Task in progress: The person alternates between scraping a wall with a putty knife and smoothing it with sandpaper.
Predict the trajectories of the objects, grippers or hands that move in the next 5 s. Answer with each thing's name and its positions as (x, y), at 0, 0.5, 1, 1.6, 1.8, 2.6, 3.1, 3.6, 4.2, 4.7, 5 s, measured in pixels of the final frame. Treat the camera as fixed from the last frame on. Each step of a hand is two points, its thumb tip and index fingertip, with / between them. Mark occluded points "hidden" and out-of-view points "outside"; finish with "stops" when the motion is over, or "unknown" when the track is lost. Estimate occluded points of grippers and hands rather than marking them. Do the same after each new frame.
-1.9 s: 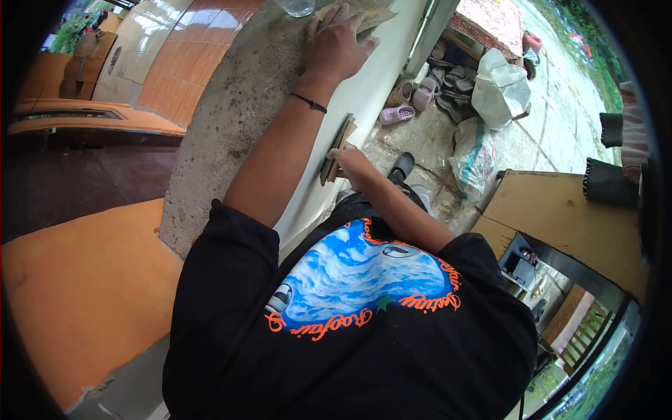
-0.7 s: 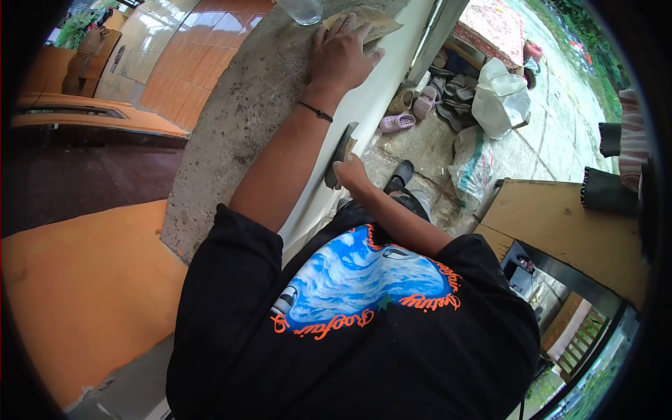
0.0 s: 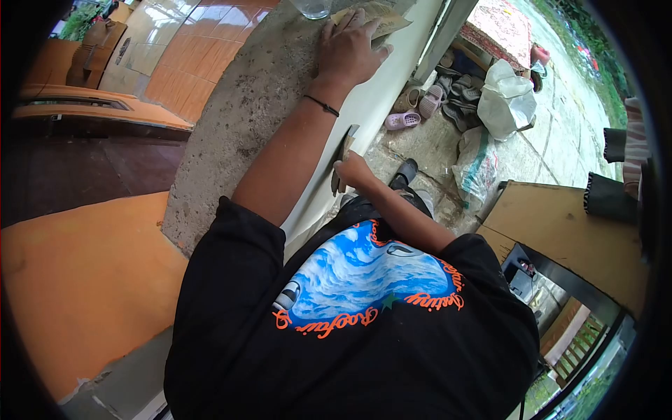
folded dark gray sandpaper: (343, 157) (339, 159) (327, 190) (371, 146) (390, 172) (361, 144) (332, 193) (378, 105) (392, 64) outside outside
right hand: (335, 165)/(336, 165) (333, 167)/(331, 166) (321, 191)/(315, 188) (377, 145)/(374, 147) (376, 167)/(376, 168) (356, 146)/(358, 145) (333, 176)/(327, 179) (368, 117)/(366, 109) (385, 67)/(388, 55) outside outside

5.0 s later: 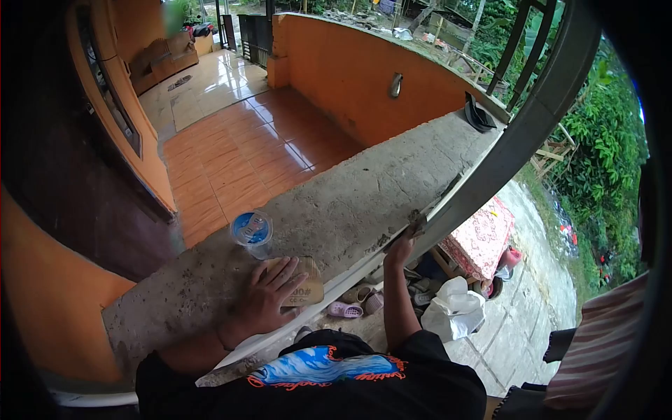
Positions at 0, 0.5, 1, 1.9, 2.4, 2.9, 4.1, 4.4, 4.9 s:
folded dark gray sandpaper: (412, 227) (418, 218) (423, 213) (377, 254) (386, 251) (388, 245) (264, 338) (262, 337) (333, 291)
right hand: (414, 224)/(416, 217) (420, 211)/(414, 207) (426, 201)/(412, 200) (370, 244)/(389, 237) (392, 238)/(403, 236) (389, 235)/(399, 231) (249, 343)/(268, 331) (249, 343)/(267, 327) (337, 291)/(339, 278)

